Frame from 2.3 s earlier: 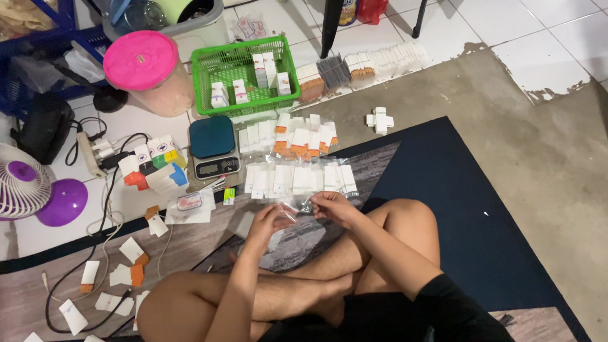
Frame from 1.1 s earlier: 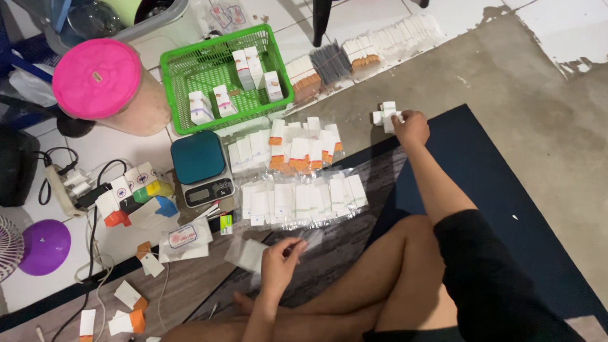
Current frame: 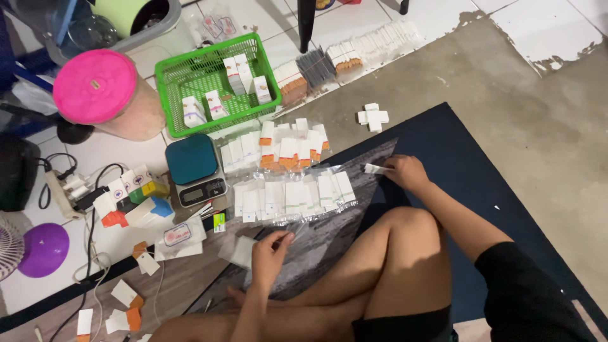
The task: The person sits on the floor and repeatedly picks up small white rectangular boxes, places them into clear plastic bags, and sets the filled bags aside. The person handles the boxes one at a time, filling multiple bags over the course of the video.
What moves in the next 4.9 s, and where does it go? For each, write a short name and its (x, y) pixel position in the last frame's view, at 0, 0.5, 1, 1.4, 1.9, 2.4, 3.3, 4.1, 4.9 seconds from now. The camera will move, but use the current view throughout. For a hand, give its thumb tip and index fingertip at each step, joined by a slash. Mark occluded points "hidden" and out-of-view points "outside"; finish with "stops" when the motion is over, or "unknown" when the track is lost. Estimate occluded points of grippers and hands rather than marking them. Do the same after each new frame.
small white box: (377, 169) (348, 174) (306, 240) (299, 273) (305, 243) (304, 275) (304, 268) (306, 262) (304, 249)
clear plastic bag: (295, 233) (292, 234) (291, 234) (289, 247) (292, 240) (299, 253) (304, 261) (307, 259) (303, 250)
left hand: (291, 237)/(291, 238) (286, 239)/(283, 237) (284, 247)/(281, 246) (281, 252)/(275, 251) (281, 259)/(281, 254) (282, 256)/(276, 254) (294, 263)/(288, 256) (300, 259)/(300, 251) (294, 243)/(287, 237)
right hand: (387, 174)/(388, 169) (363, 177)/(364, 171) (321, 228)/(319, 225) (313, 254)/(307, 249) (323, 235)/(317, 227) (321, 265)/(315, 257) (322, 263)/(314, 260) (324, 249)/(320, 243) (310, 244)/(309, 239)

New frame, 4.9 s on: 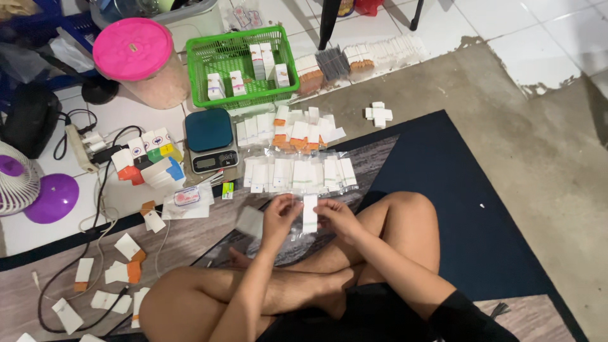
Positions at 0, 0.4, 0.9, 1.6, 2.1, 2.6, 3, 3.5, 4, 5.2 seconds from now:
small white box: (310, 213) (330, 172) (345, 169) stops
clear plastic bag: (309, 215) (329, 174) (345, 172) stops
small white box: hidden hidden (377, 112) (380, 111) (379, 112) (373, 109) (375, 112) (289, 204) (296, 218) (293, 206)
left hand: (302, 205)/(295, 201) (292, 207)/(286, 201) (294, 206)/(289, 201) (295, 201)/(292, 196) (293, 202)/(290, 198) (293, 204)/(290, 203) (291, 204)/(289, 202) (294, 212)/(284, 194) (291, 221)/(289, 218) (281, 211)/(279, 207)
right hand: (315, 210)/(314, 207) (330, 172)/(334, 164) (339, 147)/(336, 133) (381, 109)/(385, 110) (379, 110)/(386, 110) (379, 121)/(377, 105) (378, 120)/(376, 115) (300, 208)/(297, 206) (310, 218)/(308, 212) (303, 201)/(303, 195)

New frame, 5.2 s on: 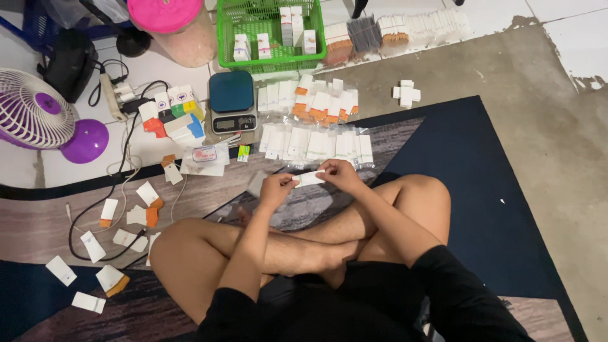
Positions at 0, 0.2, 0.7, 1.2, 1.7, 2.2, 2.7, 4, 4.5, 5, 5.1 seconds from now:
small white box: (309, 179) (311, 178) (316, 167) (307, 193) (307, 193) (307, 193) (308, 193) (319, 164) (325, 157) (322, 163) (319, 168)
clear plastic bag: hidden hidden (273, 186) (288, 176) (286, 178) (286, 180) (290, 179) (302, 169) (307, 166) (310, 166) (313, 168)
left hand: (296, 183)/(295, 179) (297, 183)/(297, 179) (262, 186)/(255, 188) (291, 177)/(285, 181) (285, 176)/(275, 168) (280, 167)/(283, 168) (283, 168)/(280, 170) (301, 172)/(295, 169) stops
right hand: (319, 175)/(320, 170) (318, 176)/(318, 171) (324, 166)/(324, 161) (314, 189)/(312, 184) (314, 190)/(314, 184) (314, 191)/(314, 185) (315, 190)/(314, 183) (326, 168)/(325, 164) (330, 164)/(329, 160) (330, 165)/(329, 161) (328, 169)/(326, 165)

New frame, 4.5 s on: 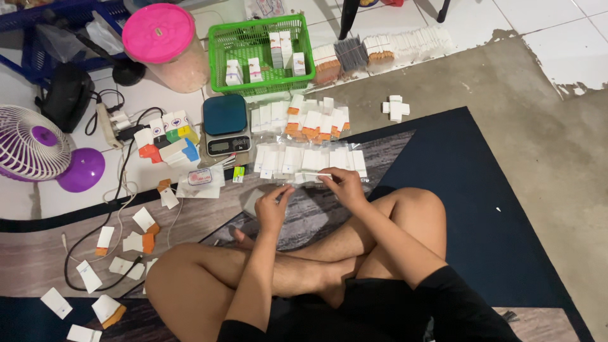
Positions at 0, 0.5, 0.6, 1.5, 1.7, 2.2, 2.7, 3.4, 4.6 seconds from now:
small white box: (314, 173) (312, 179) (309, 184) (304, 202) (303, 202) (303, 206) (296, 218) (299, 195) (298, 190)
clear plastic bag: (298, 182) (301, 183) (304, 185) (302, 203) (302, 203) (301, 207) (296, 216) (298, 195) (296, 191)
left hand: (293, 191)/(290, 188) (295, 192)/(290, 188) (293, 191)/(290, 188) (299, 200)/(298, 197) (298, 201)/(298, 198) (297, 200)/(295, 197) (297, 201)/(295, 197) (287, 197)/(286, 199) (279, 195)/(278, 195)
right hand: (320, 180)/(319, 175) (320, 181)/(318, 177) (318, 184)/(316, 180) (315, 194)/(316, 188) (312, 198)/(311, 186) (310, 199)/(311, 190) (304, 214)/(305, 202) (311, 189)/(311, 184) (307, 189)/(307, 185)

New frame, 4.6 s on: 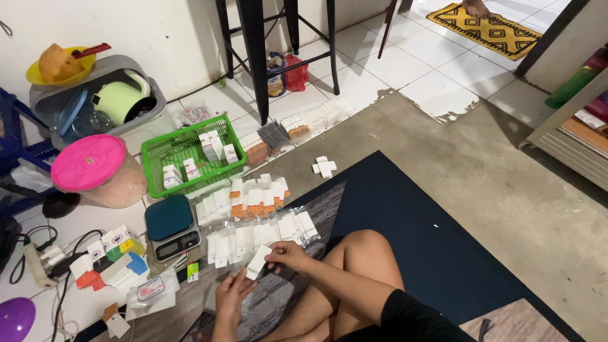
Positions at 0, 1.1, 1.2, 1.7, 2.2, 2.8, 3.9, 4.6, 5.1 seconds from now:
small white box: (258, 262) (297, 216) (295, 215) (296, 212) (309, 208) stops
clear plastic bag: (257, 264) (296, 218) (295, 217) (297, 214) (310, 210) stops
clear plastic bag: hidden (229, 288) (231, 289) (227, 290) (259, 286) (263, 272) (260, 265) (262, 252) (240, 257)
left hand: (242, 273)/(241, 274) (230, 293)/(219, 291) (226, 292)/(220, 293) (212, 283)/(206, 284) (257, 288)/(252, 291) (256, 271)/(248, 274) (244, 269)/(244, 270) (242, 257)/(245, 257) (234, 245)/(229, 247)
right hand: (265, 258)/(265, 254) (295, 217)/(300, 209) (293, 216)/(298, 205) (287, 226)/(285, 221) (259, 294)/(258, 282) (272, 263)/(270, 261) (273, 252)/(276, 257) (274, 242)/(275, 242) (325, 159)/(326, 157)

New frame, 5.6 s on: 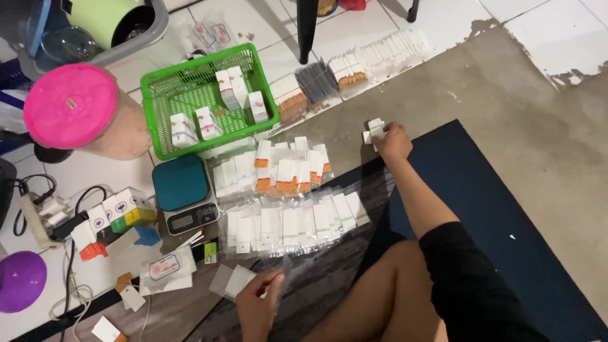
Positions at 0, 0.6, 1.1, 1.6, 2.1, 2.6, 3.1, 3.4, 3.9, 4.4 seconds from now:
small white box: (378, 133) (404, 185) (408, 199) (369, 304) outside outside outside outside (338, 304) (342, 207)
clear plastic bag: (281, 282) (285, 293) (285, 306) (326, 326) outside outside outside outside (335, 305) (341, 210)
left hand: (282, 282)/(275, 278) (281, 286)/(278, 282) (282, 295)/(278, 291) (323, 325)/(316, 322) outside outside outside outside (321, 311)/(312, 291) (245, 281)/(236, 290)
right hand: (374, 138)/(386, 133) (412, 196)/(412, 188) (420, 208)/(420, 201) (398, 314)/(392, 304) outside outside outside outside (340, 293)/(341, 285) (348, 209)/(349, 199)

